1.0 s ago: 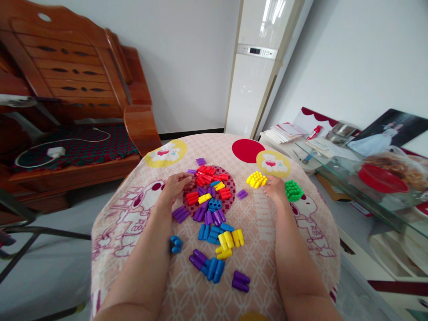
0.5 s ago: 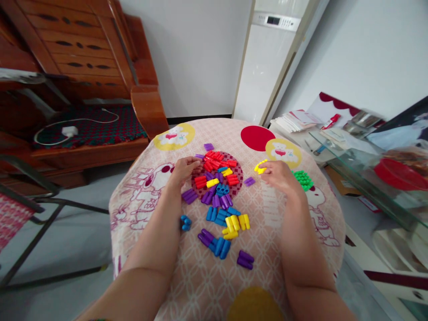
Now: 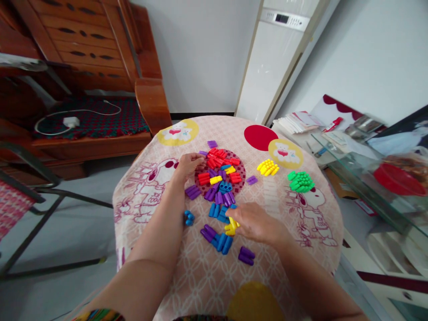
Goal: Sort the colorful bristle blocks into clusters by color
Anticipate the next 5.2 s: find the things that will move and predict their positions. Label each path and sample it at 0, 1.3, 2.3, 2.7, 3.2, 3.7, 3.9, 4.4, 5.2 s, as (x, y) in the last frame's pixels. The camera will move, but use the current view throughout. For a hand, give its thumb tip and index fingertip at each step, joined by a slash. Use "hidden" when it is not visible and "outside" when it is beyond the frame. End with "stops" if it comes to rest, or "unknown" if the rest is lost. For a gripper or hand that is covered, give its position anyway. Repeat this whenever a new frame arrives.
yellow block: (233, 221) (268, 174) (269, 173) (269, 173) (269, 173) hidden hidden hidden hidden
yellow block: (247, 220) (247, 220) (246, 210) (262, 189) (270, 184) (276, 175) (274, 175) (274, 175) hidden
right hand: (237, 226)/(232, 220) (273, 172)/(273, 175) (249, 214)/(246, 211) (260, 192)/(262, 187) (271, 182)/(272, 185) (281, 169)/(277, 175) (282, 171)/(277, 175) (240, 180)/(238, 177) (224, 177)/(220, 178)

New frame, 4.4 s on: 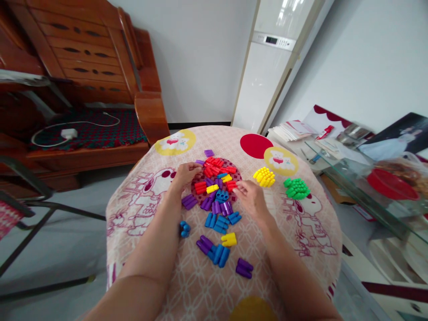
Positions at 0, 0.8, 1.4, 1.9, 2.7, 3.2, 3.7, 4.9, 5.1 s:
yellow block: (213, 188) (216, 185) (262, 179) (267, 182) (267, 183) hidden hidden hidden hidden
yellow block: (227, 178) (227, 178) (227, 178) (227, 178) (226, 179) (230, 185) (235, 180) (263, 166) (262, 168)
right hand: (236, 188)/(234, 185) (221, 186)/(216, 187) (261, 180)/(257, 180) (272, 174)/(267, 173) (224, 182)/(224, 176) (230, 188)/(230, 185) (234, 181)/(233, 182) (263, 163)/(260, 163) (249, 181)/(246, 185)

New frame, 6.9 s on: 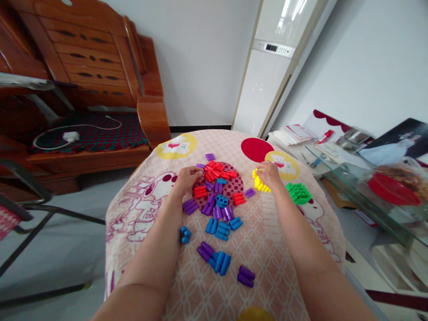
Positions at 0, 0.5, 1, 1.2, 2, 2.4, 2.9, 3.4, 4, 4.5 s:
purple block: (246, 276) (246, 276) (246, 276) (246, 276) (246, 276) (246, 276) (246, 276) (246, 276) (246, 276) (223, 261)
purple block: (249, 193) (249, 193) (249, 193) (249, 193) (249, 193) (249, 193) (249, 193) (249, 193) (257, 221) (252, 218)
blue block: (185, 235) (185, 235) (185, 235) (185, 235) (185, 235) (189, 237) (182, 292) stops
left hand: (204, 174)/(204, 172) (203, 174)/(203, 172) (203, 174)/(204, 173) (203, 174)/(203, 173) (198, 171)/(199, 163) (209, 160)/(204, 149) (225, 179)/(227, 175) (243, 176)/(241, 170) (255, 239)/(253, 232) (221, 244)/(225, 228)

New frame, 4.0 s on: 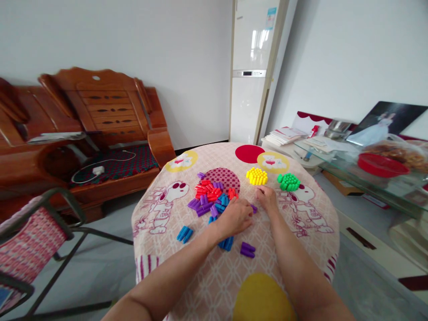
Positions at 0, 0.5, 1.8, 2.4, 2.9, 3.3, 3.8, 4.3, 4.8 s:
red block: hidden (232, 193) (232, 193) (242, 193) (256, 214) (300, 192) (304, 196) stops
red block: hidden hidden hidden (213, 198) (249, 201) (232, 194) (216, 194) (215, 191) (234, 198)
purple block: (248, 250) (226, 241) stops
bunch of blue and purple blocks: (225, 243) hidden (203, 215) hidden hidden hidden hidden hidden hidden
left hand: (252, 222)/(251, 218) (223, 229)/(226, 216) (205, 218)/(203, 204) (223, 199)/(222, 187) (248, 199)/(250, 200) (231, 192)/(233, 189) (221, 190)/(222, 192) (220, 193)/(217, 190) (235, 197)/(237, 194)
right hand: (257, 189)/(252, 191) (246, 196)/(246, 201) (232, 195)/(233, 196) (242, 197)/(243, 197) (257, 212)/(256, 212) (301, 193)/(300, 192) (306, 193)/(308, 192) (265, 196)/(263, 196) (239, 203)/(236, 192)

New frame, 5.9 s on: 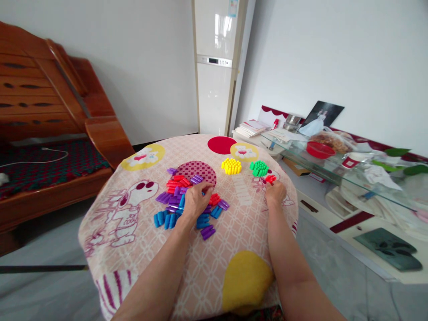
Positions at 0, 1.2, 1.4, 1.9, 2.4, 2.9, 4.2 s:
red block: (172, 189) (171, 184) (176, 179) (221, 189) (265, 179) stops
left hand: (211, 189)/(214, 188) (173, 186)/(174, 181) (180, 177)/(180, 175) (221, 193)/(220, 190) (215, 191)/(217, 184) (214, 189)/(217, 185) (172, 184)/(173, 177)
right hand: (269, 183)/(269, 185) (253, 183)/(254, 188) (246, 183)/(247, 189) (225, 193)/(223, 195) (265, 180)/(266, 183) (264, 184)/(267, 187) (257, 182)/(258, 187)

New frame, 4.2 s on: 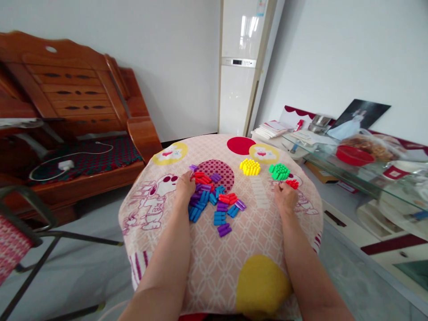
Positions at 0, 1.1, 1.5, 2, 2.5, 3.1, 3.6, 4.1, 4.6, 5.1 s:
red block: (197, 177) (242, 189) (295, 179) (301, 187) stops
red block: hidden hidden hidden hidden hidden (209, 186) (209, 188) (224, 180) (239, 190) (244, 192)
left hand: (193, 179)/(194, 172) (238, 190)/(240, 188) (225, 183)/(227, 180) (222, 183)/(225, 180) (216, 181)/(218, 177) (209, 187)/(214, 183) (207, 191)/(211, 185) (224, 181)/(226, 179) (239, 193)/(240, 188) (239, 195)/(246, 187)
right hand: (276, 185)/(277, 190) (246, 192)/(242, 193) (298, 181)/(294, 182) (302, 189)/(302, 191) (300, 190)/(300, 189) (277, 184)/(274, 182) (271, 186)/(267, 184) (254, 187)/(252, 184) (244, 194)/(243, 191) (242, 197)/(245, 196)

